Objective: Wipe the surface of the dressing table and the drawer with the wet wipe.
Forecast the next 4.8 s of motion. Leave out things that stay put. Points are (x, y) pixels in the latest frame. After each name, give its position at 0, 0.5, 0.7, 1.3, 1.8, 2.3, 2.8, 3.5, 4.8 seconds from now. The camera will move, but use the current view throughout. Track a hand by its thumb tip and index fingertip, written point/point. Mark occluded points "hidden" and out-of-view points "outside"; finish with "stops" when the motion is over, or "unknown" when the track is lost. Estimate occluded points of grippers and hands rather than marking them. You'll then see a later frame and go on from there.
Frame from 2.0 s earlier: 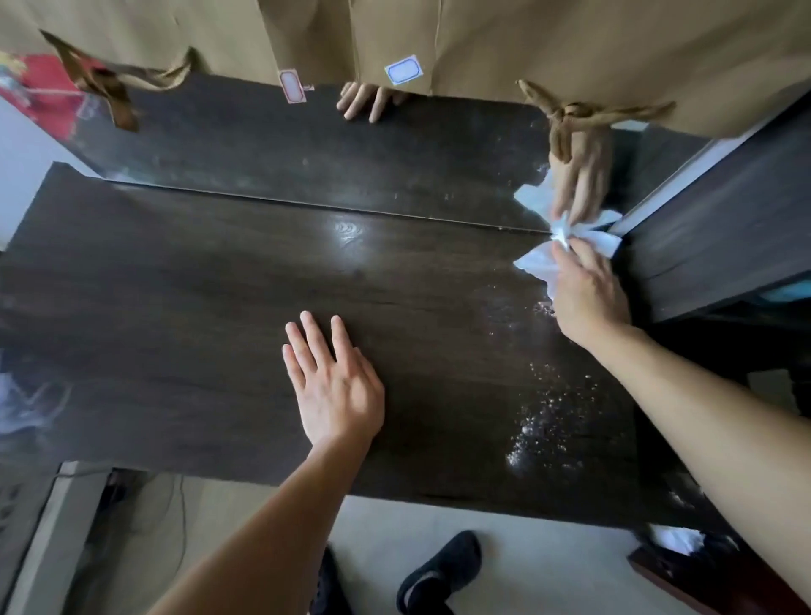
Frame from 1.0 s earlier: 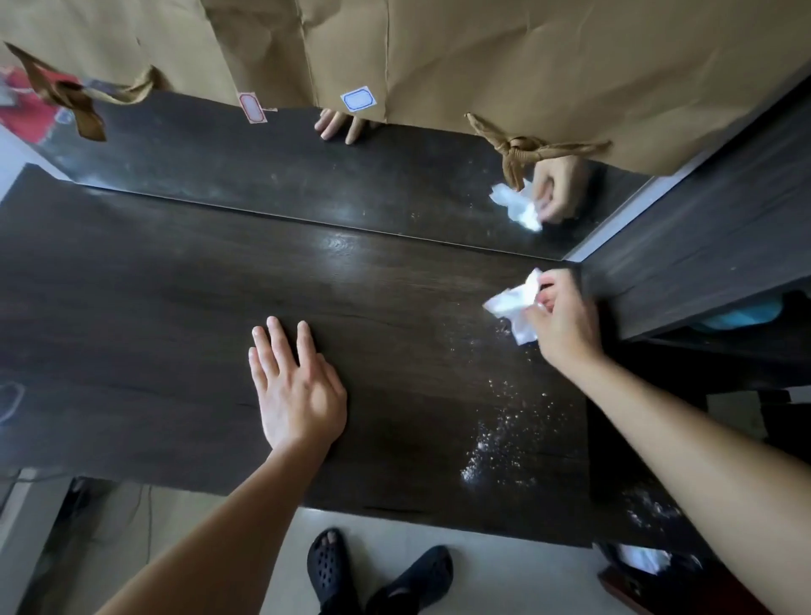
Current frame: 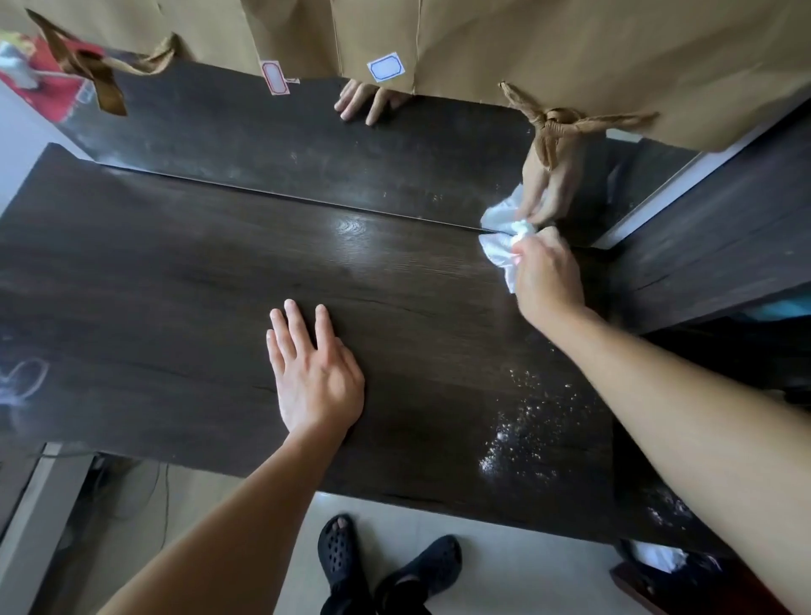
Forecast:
white wet wipe: (504, 252) (584, 278) (578, 366) (539, 321) (589, 396) (554, 425) (506, 520) (566, 397) (525, 352)
left hand: (332, 344)/(314, 312) (330, 344)/(314, 310) (332, 345)/(314, 310) (333, 344)/(315, 309) (331, 345)/(315, 310) (334, 343)/(316, 308) (352, 389)/(341, 347) stops
right hand: (520, 258)/(515, 256) (588, 316)/(598, 294) (586, 433)/(601, 411) (549, 336)/(550, 313) (597, 418)/(589, 400) (573, 445)/(554, 422) (524, 541)/(515, 516) (565, 426)/(579, 389) (520, 391)/(527, 350)

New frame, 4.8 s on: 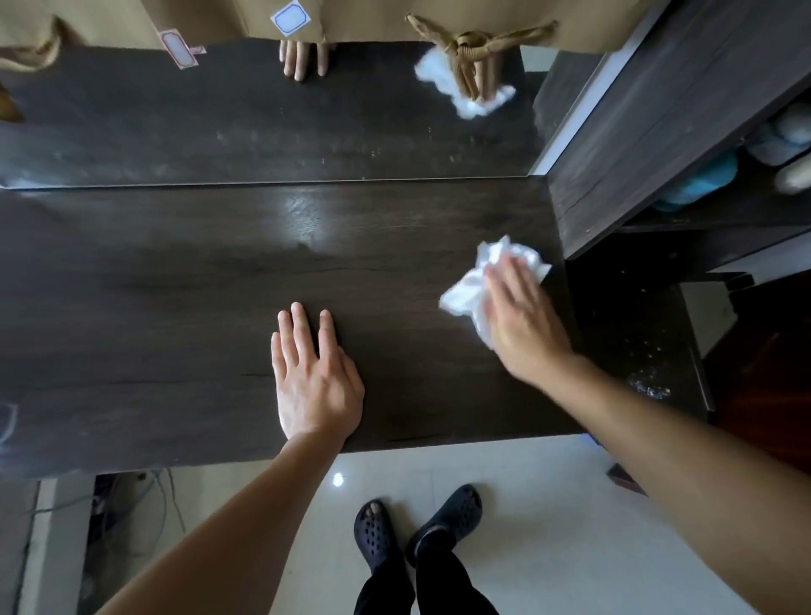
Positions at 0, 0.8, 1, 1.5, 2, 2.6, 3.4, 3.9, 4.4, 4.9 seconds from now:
white wet wipe: (490, 285) (543, 307) (549, 327) (511, 423) (432, 342) (370, 249) (687, 496) (698, 369) (667, 359) (664, 356)
left hand: (334, 351)/(318, 316) (334, 351)/(316, 316) (335, 351)/(317, 316) (333, 352)/(318, 316) (222, 379)/(205, 349) (214, 381)/(203, 349) (476, 410)/(465, 380) (559, 369)/(534, 339) stops
right hand: (493, 322)/(492, 283) (549, 312)/(570, 298) (566, 344)/(577, 320) (524, 432)/(511, 410) (436, 368)/(424, 333) (374, 291)/(365, 251) (705, 490)/(695, 473) (707, 382)/(698, 390) (674, 389)/(661, 371) (662, 392)/(653, 364)

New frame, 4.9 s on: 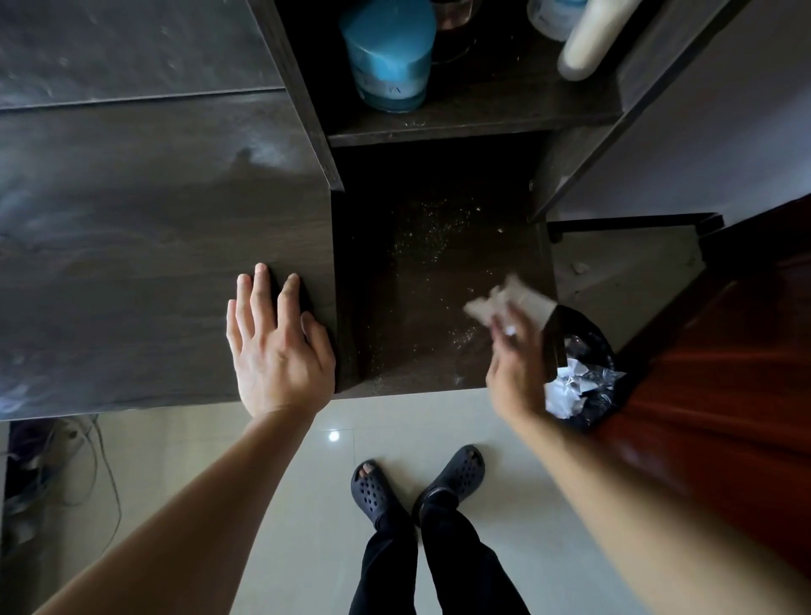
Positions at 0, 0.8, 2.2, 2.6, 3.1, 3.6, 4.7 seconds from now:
white wet wipe: (509, 307) (495, 259) (438, 220) (465, 324) (457, 353) (486, 331) (428, 290)
right hand: (505, 348)/(497, 316) (513, 283)/(499, 262) (452, 244)/(423, 220) (485, 342)/(456, 335) (473, 353)/(466, 334) (506, 340)/(501, 331) (456, 302)/(428, 292)

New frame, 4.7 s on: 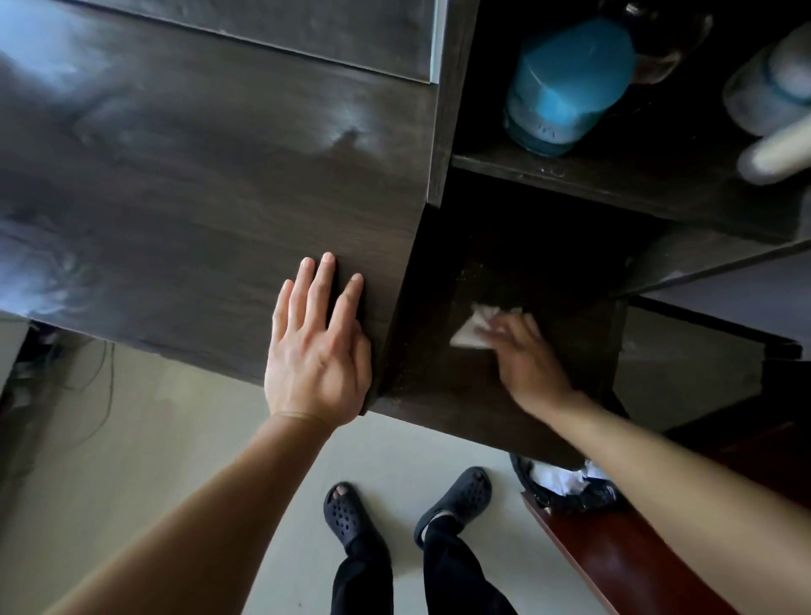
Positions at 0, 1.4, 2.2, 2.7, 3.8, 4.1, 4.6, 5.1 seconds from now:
white wet wipe: (479, 327) (460, 219) (443, 292) (500, 400) (391, 416) (311, 399) (481, 391) (579, 417)
left hand: (354, 326)/(347, 276) (348, 324)/(343, 274) (350, 328)/(349, 278) (321, 327)/(335, 283) (275, 311)/(287, 269) (272, 312)/(284, 268) (275, 316)/(285, 268) (285, 310)/(284, 266)
right hand: (504, 350)/(479, 330) (471, 262)/(447, 229) (438, 337)/(425, 291) (511, 427)/(485, 394) (405, 444)/(390, 409) (317, 430)/(314, 387) (466, 430)/(470, 393) (548, 449)/(560, 416)

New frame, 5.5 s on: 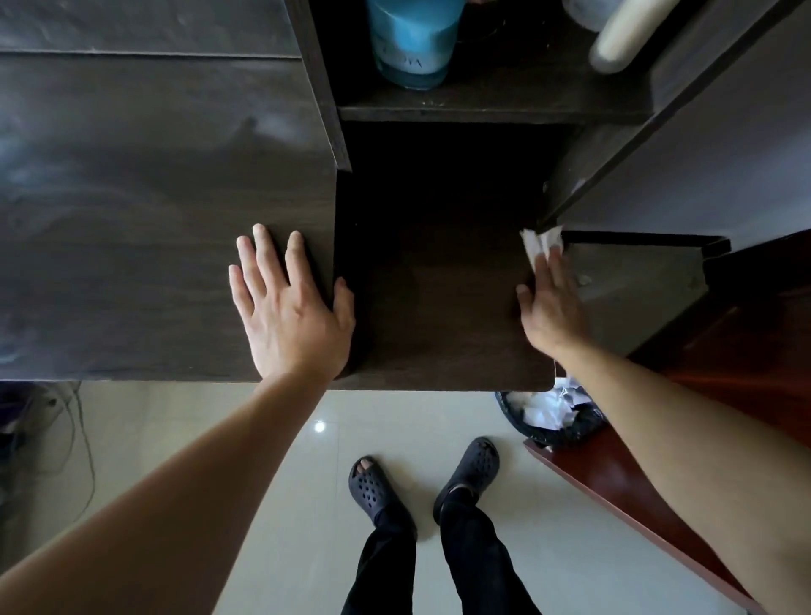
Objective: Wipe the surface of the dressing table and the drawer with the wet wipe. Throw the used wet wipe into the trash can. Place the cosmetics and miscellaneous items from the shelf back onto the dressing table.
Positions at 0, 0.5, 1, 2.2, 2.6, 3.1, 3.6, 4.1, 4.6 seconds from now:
white wet wipe: (542, 245) (539, 245) (547, 348) (546, 415) stops
teal cosmetic jar: (414, 39) (414, 39) (414, 39) (414, 39) (414, 39) (414, 39) (414, 39) (426, 30) (420, 133)
cream foundation bottle with black cap: (632, 32) (632, 32) (632, 32) (632, 32) (632, 32) (632, 32) (632, 32) (640, 15) (607, 94)
left hand: (335, 280)/(287, 238) (336, 278)/(287, 236) (338, 282)/(322, 232) (569, 323)/(557, 322) (583, 346)/(573, 344) (516, 328)/(513, 315) (447, 108)/(433, 44) (446, 78)/outside (442, 164)/(436, 59)
right hand: (521, 283)/(541, 255) (558, 290)/(536, 249) (560, 399)/(549, 355) (555, 420)/(561, 407) (588, 421)/(587, 419) (628, 355)/(629, 394) (655, 171)/(666, 112) (579, 12)/(672, 3) (579, 89)/(614, 98)

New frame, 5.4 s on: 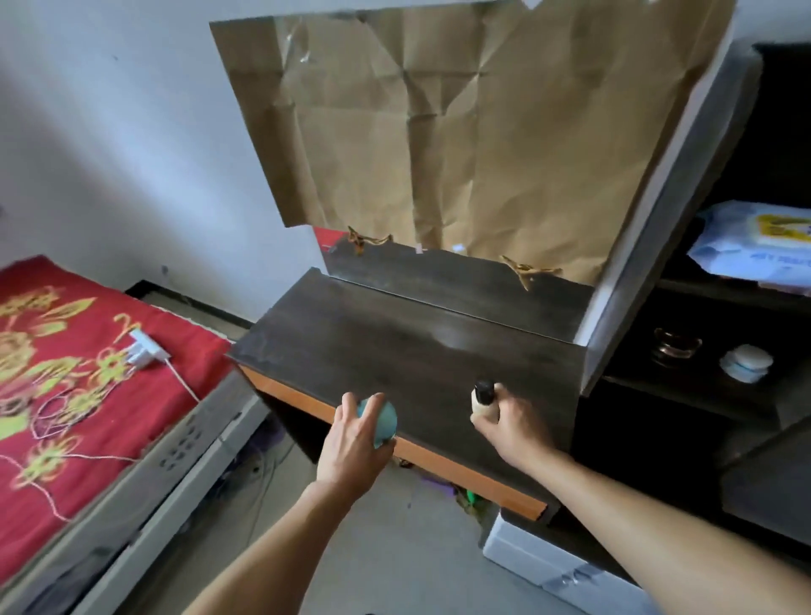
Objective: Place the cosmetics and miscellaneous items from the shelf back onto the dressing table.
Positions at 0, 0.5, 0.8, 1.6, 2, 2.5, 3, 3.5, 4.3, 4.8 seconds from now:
teal cosmetic jar: (378, 421) (276, 355) (285, 328) (320, 291) (326, 287) (323, 284) (323, 284) hidden hidden hidden
cream foundation bottle with black cap: (484, 401) (358, 341) (353, 311) (337, 278) (337, 275) (337, 277) (337, 277) hidden hidden hidden
brown glass jar: (675, 347) (675, 347) (675, 347) (675, 347) (675, 347) (675, 347) (675, 347) (675, 347) (677, 346) (665, 370)
left hand: (397, 441)/(385, 399) (281, 362)/(274, 330) (286, 328)/(283, 304) (311, 287)/(319, 267) (312, 285)/(319, 269) (357, 318)/(362, 322) (475, 390)/(485, 389) (629, 398)/(642, 391) (685, 387)/(699, 356) (672, 395)/(674, 366)
right hand: (476, 415)/(485, 406) (353, 352)/(362, 350) (347, 320)/(356, 320) (333, 282)/(339, 284) (334, 287)/(350, 279) (389, 350)/(401, 344) (535, 448)/(553, 446) (686, 468)/(702, 466) (797, 456)/(792, 450) (719, 387)/(731, 352)

